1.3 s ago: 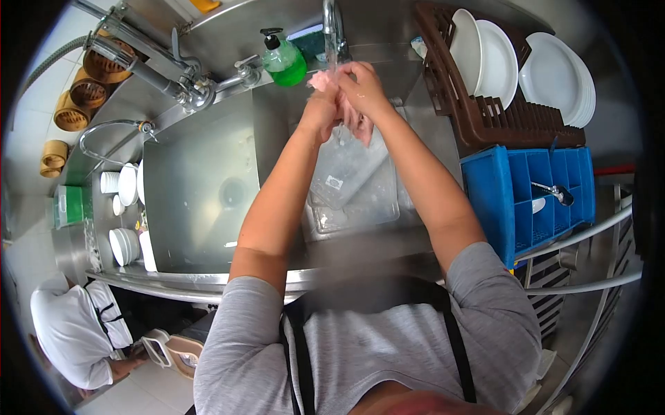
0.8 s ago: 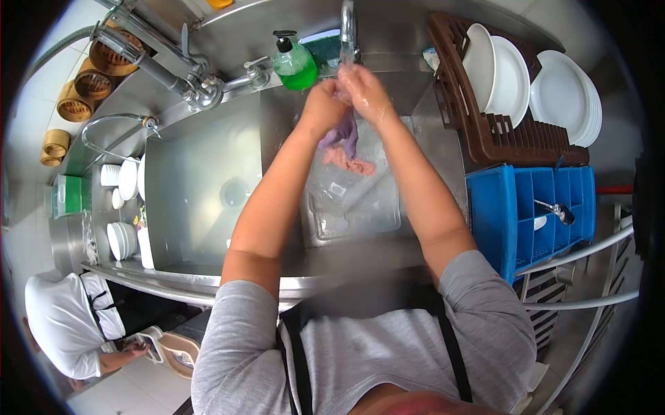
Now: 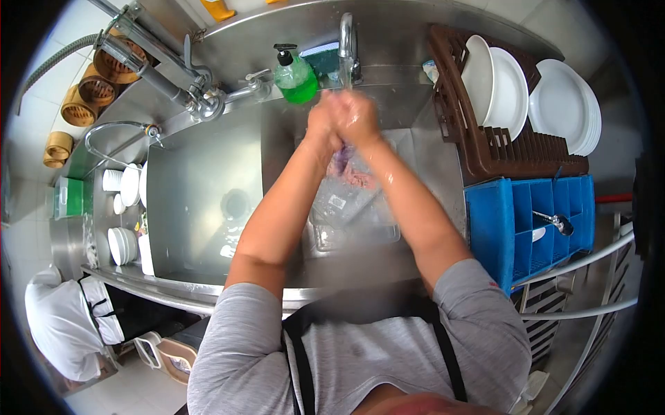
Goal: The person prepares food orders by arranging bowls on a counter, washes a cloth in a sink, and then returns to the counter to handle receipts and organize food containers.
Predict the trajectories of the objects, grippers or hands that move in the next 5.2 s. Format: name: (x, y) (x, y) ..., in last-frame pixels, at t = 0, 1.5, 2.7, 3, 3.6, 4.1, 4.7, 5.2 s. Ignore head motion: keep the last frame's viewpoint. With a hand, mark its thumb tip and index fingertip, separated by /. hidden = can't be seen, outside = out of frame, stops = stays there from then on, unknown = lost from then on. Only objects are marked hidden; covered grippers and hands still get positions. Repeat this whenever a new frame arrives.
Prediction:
pink cloth: (359, 178) (330, 155) (341, 104) (350, 130) (338, 123) (349, 136) (344, 124) (339, 114)
small purple cloth: (339, 158) (344, 180) (342, 197) stops
left hand: (333, 90)/(346, 96) (348, 157)/(339, 153) (310, 90)/(339, 89) (336, 82)/(352, 91) (326, 94)/(335, 98) (340, 85)/(352, 94) (345, 108)/(353, 107) (345, 104)/(356, 114)
right hand: (334, 87)/(339, 100) (354, 175)/(360, 171) (339, 98)/(336, 96) (335, 77)/(339, 90) (343, 103)/(340, 108) (337, 86)/(341, 93) (338, 110)/(334, 111) (329, 108)/(332, 118)

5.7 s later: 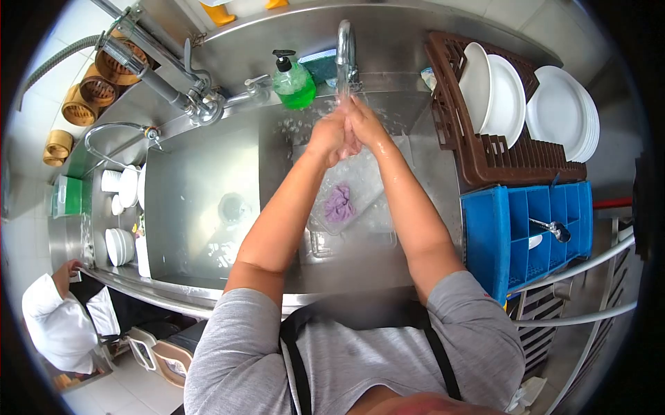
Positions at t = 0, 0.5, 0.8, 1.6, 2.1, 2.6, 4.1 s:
pink cloth: (348, 137) (338, 119) (338, 148) (339, 162) (334, 167) (334, 193) (334, 193)
small purple cloth: (338, 203) (338, 203) (338, 203) (338, 203) (346, 183) (332, 119) hidden
left hand: (345, 109)/(354, 118) (341, 113)/(360, 123) (340, 107)/(350, 110) (348, 128)/(351, 131) (339, 153)/(335, 148) (322, 97)/(337, 100) (340, 101)/(347, 113)
right hand: (346, 101)/(342, 109) (320, 118)/(326, 124) (338, 98)/(334, 98) (351, 123)/(348, 125) (352, 175)/(348, 167) (350, 103)/(347, 104) (335, 111)/(337, 120)

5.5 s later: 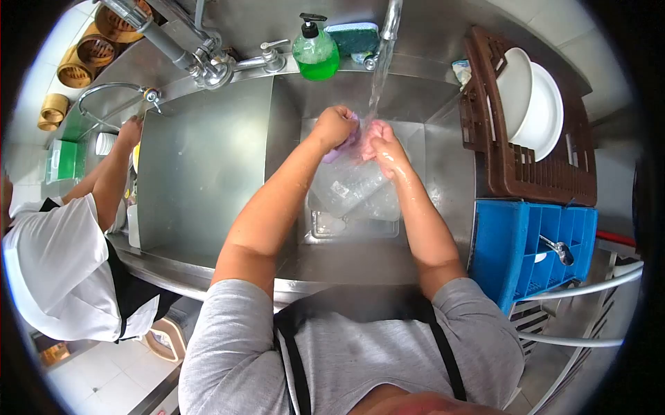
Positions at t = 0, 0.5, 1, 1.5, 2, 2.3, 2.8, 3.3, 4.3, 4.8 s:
pink cloth: (374, 137) (396, 116) (358, 66) (371, 69) (362, 99) hidden hidden hidden hidden outside
small purple cloth: (343, 140) (385, 94) (360, 93) (379, 74) (357, 87) (385, 100) (334, 145) (211, 252) outside outside
left hand: (356, 122)/(356, 122) (377, 112)/(371, 93) (354, 111)/(337, 73) (377, 74)/(367, 64) (355, 60)/(375, 67) (394, 98)/(396, 92) (386, 189)/(387, 185) (228, 199)/(229, 186) (240, 413)/(238, 412) outside
right hand: (367, 143)/(365, 132) (419, 74)/(397, 75) (388, 61)/(379, 57) (406, 70)/(387, 64) (367, 92)/(367, 68) (418, 76)/(394, 89) (324, 136)/(337, 143) (371, 105)/(383, 79) outside outside

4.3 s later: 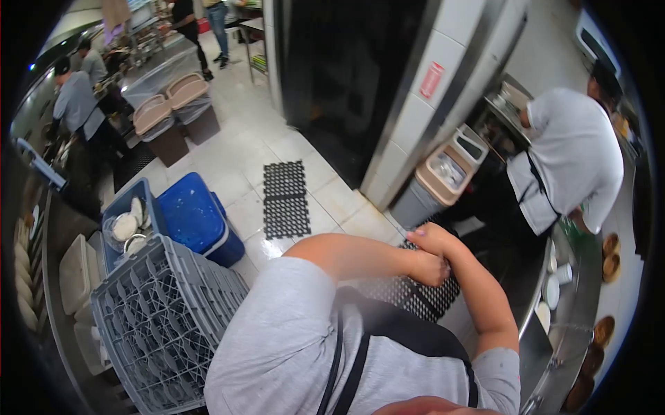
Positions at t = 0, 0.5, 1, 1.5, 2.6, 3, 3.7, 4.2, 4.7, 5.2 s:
pink cloth: hidden (303, 141) (239, 99) (245, 69) (237, 24) (251, 9) (278, 15) (290, 15) (295, 11) (295, 11)
small purple cloth: (420, 232) (310, 147) (241, 100) (249, 61) (233, 25) (240, 7) (234, 11) (239, 12) (269, 1) (277, 5)
left hand: (430, 281)/(430, 275) (314, 150)/(318, 146) (231, 107)/(238, 113) (245, 69)/(243, 64) (229, 28)/(230, 30) (231, 8)/(232, 9) (232, 8)/(234, 9) (239, 8)/(242, 9) outside (272, 3)/(272, 5)
right hand: (408, 238)/(418, 246) (294, 120)/(299, 135) (243, 73)/(244, 82) (242, 50)/(242, 52) (238, 15)/(238, 16) (252, 1)/(253, 2) (271, 13)/(276, 11) (284, 13)/(288, 13) (272, 1)/(274, 1) (278, 4)/(280, 5)

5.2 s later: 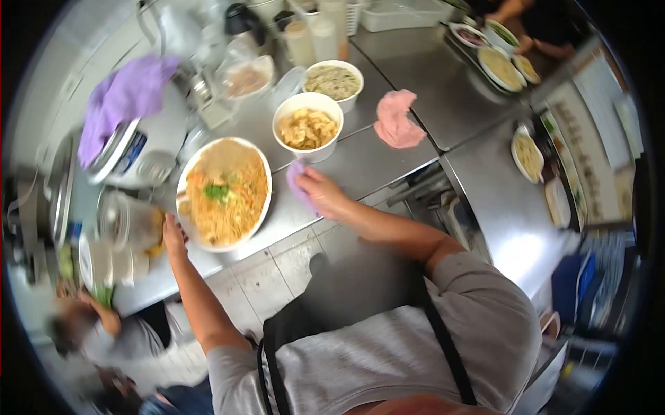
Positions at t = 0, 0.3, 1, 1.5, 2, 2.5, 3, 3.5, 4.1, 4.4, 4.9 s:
small purple cloth: (302, 184) (288, 197) (287, 208) (288, 251) (436, 207) (479, 172) (483, 125) (462, 132) (459, 138) stops
white plate of noodles: (224, 194) (224, 193) (226, 204) (232, 216) (355, 197) (472, 114) (461, 85) (480, 88) (477, 95) stops
left hand: (170, 213)/(177, 214) (178, 207)/(184, 202) (198, 244)/(202, 240) (177, 203)/(195, 195) (274, 166)/(293, 153) (438, 81)/(445, 81) (422, 68)/(422, 64) (453, 93)/(450, 92) (447, 85)/(443, 82) stops
right hand: (297, 174)/(290, 170) (271, 133)/(254, 145) (281, 192)/(273, 188) (287, 209)/(265, 208) (453, 206)/(424, 189) (523, 141)/(506, 123) (516, 107)/(497, 93) (486, 111)/(470, 119) (561, 129)/(560, 131) (557, 133)/(557, 134) (562, 132)/(562, 138)

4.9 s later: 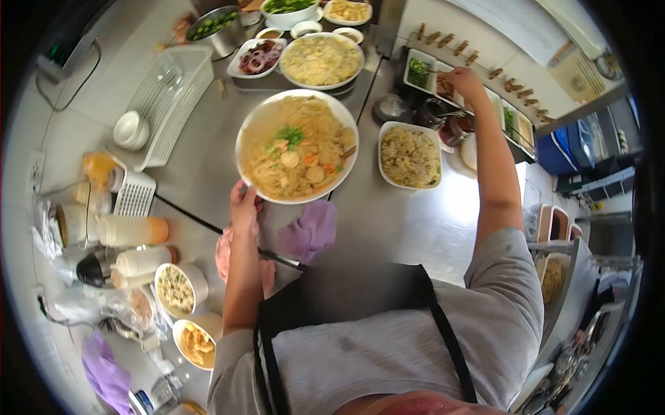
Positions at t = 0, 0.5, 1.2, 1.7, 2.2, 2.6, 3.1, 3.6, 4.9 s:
white plate of noodles: (297, 146) (288, 151) (301, 144) (310, 141) (306, 143) (296, 149) (288, 160) (289, 153) (256, 172)
metal spoon: (436, 72) (315, 107) (455, 92) (452, 85) (443, 82) (456, 86) (331, 109) hidden hidden
right hand: (444, 75)/(448, 81) (349, 99)/(353, 98) (462, 94)/(463, 95) (456, 94)/(454, 94) (450, 87)/(450, 90) (464, 95)/(466, 93) (366, 113)/(371, 115) (454, 84)/(459, 88) (390, 157)/(381, 131)

